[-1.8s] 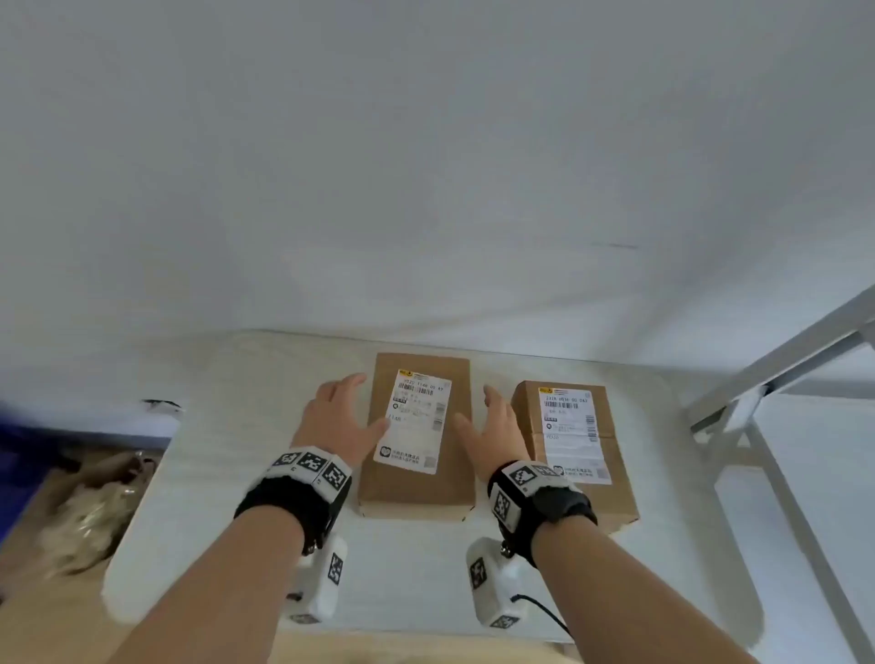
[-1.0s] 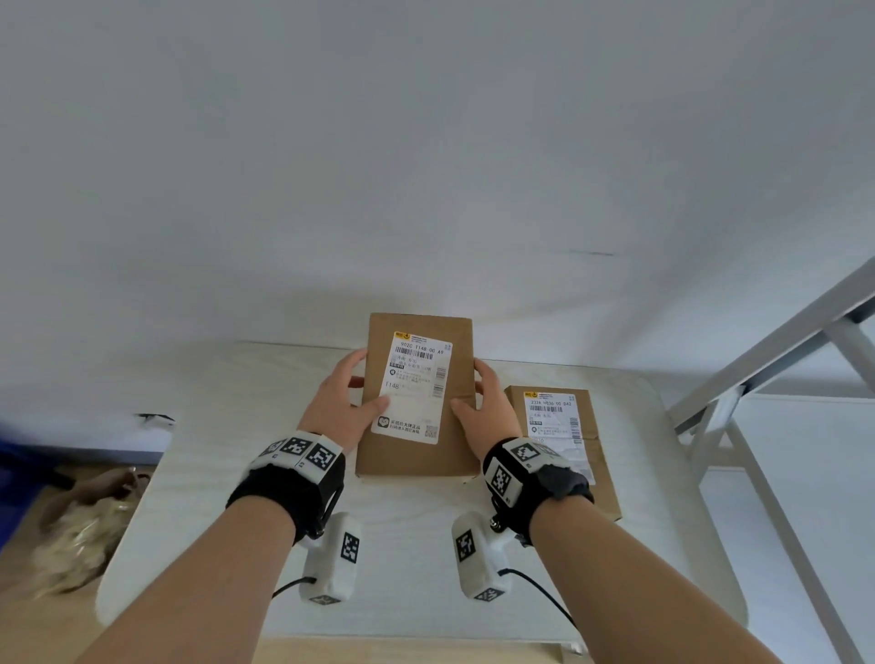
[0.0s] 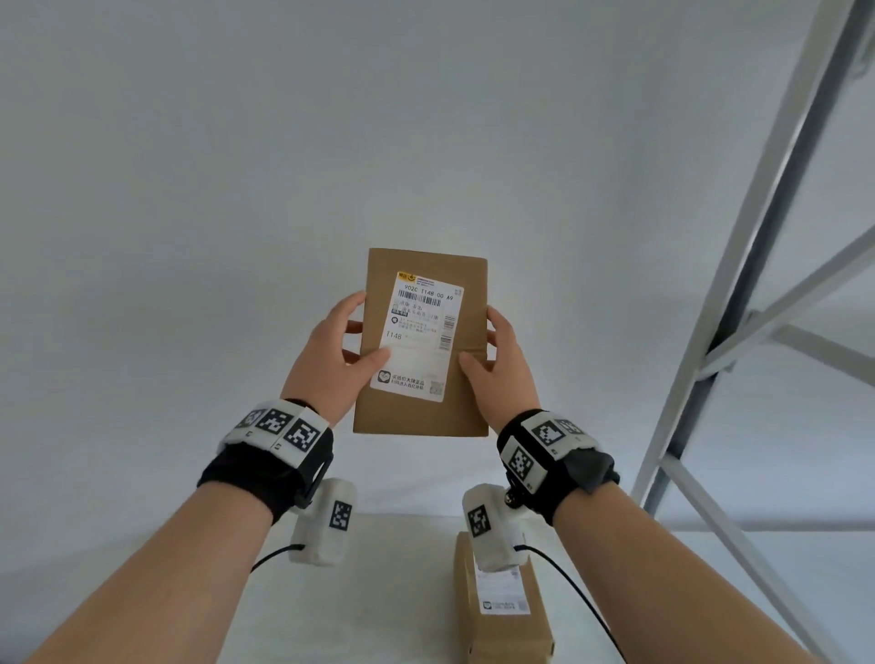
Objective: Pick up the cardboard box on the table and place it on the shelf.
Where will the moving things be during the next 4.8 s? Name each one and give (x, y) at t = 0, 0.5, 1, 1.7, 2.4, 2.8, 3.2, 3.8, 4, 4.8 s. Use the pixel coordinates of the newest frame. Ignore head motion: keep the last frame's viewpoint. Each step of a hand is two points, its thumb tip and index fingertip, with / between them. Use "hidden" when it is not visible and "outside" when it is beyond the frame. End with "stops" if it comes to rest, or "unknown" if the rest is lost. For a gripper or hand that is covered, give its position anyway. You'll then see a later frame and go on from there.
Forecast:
brown cardboard box with shipping label: (424, 342) (446, 315) (442, 436) hidden hidden hidden hidden hidden hidden outside
left hand: (391, 348)/(371, 290) (397, 323)/(369, 246) (377, 428)/(345, 314) outside unknown
right hand: (464, 353)/(480, 304) (498, 327)/(526, 258) (536, 448)/(589, 352) unknown

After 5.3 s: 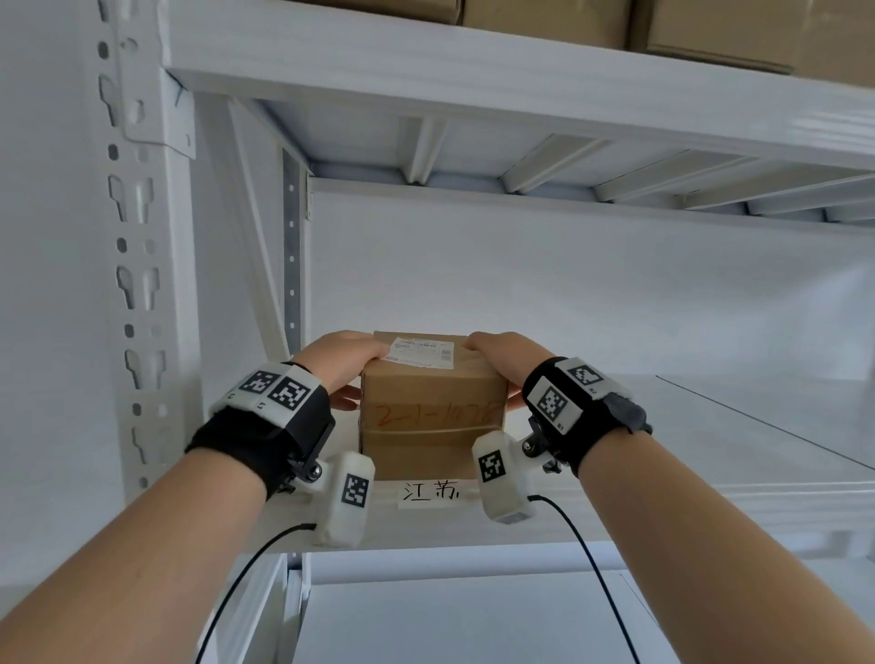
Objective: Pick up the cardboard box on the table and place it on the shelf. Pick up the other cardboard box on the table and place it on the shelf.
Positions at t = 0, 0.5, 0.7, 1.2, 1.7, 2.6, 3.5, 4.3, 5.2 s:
brown cardboard box with shipping label: (431, 404) (439, 379) stops
brown cardboard box with shipping label: (111, 646) (111, 646) (111, 646) (111, 646) (111, 646) (111, 646) (111, 646) (111, 646) (90, 558)
left hand: (390, 346)/(393, 355) (414, 326)/(385, 294) (434, 344)/(406, 294) (373, 512)/(353, 424) outside outside outside (63, 643)/(82, 610) (49, 576)/(72, 533)
right hand: (464, 342)/(468, 363) (474, 312)/(486, 294) (476, 333)/(486, 296) (480, 484)/(467, 385) outside/(107, 453) outside (60, 558)/(114, 522) (135, 643)/(171, 626) (116, 574)/(137, 541)

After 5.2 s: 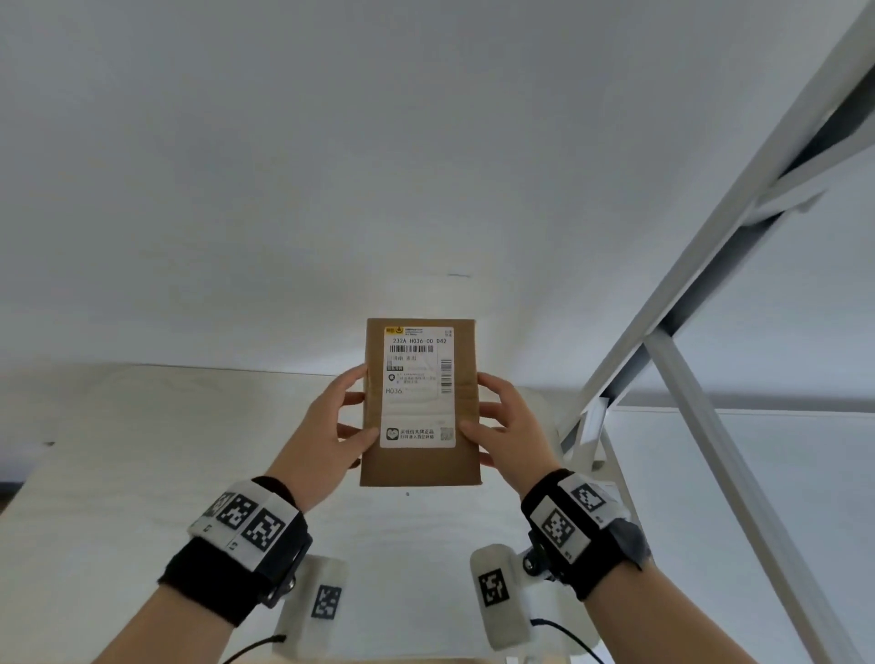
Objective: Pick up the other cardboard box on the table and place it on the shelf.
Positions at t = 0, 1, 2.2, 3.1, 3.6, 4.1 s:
brown cardboard box with shipping label: (421, 401) (577, 587) hidden hidden outside outside
right hand: (461, 422)/(468, 378) outside unknown

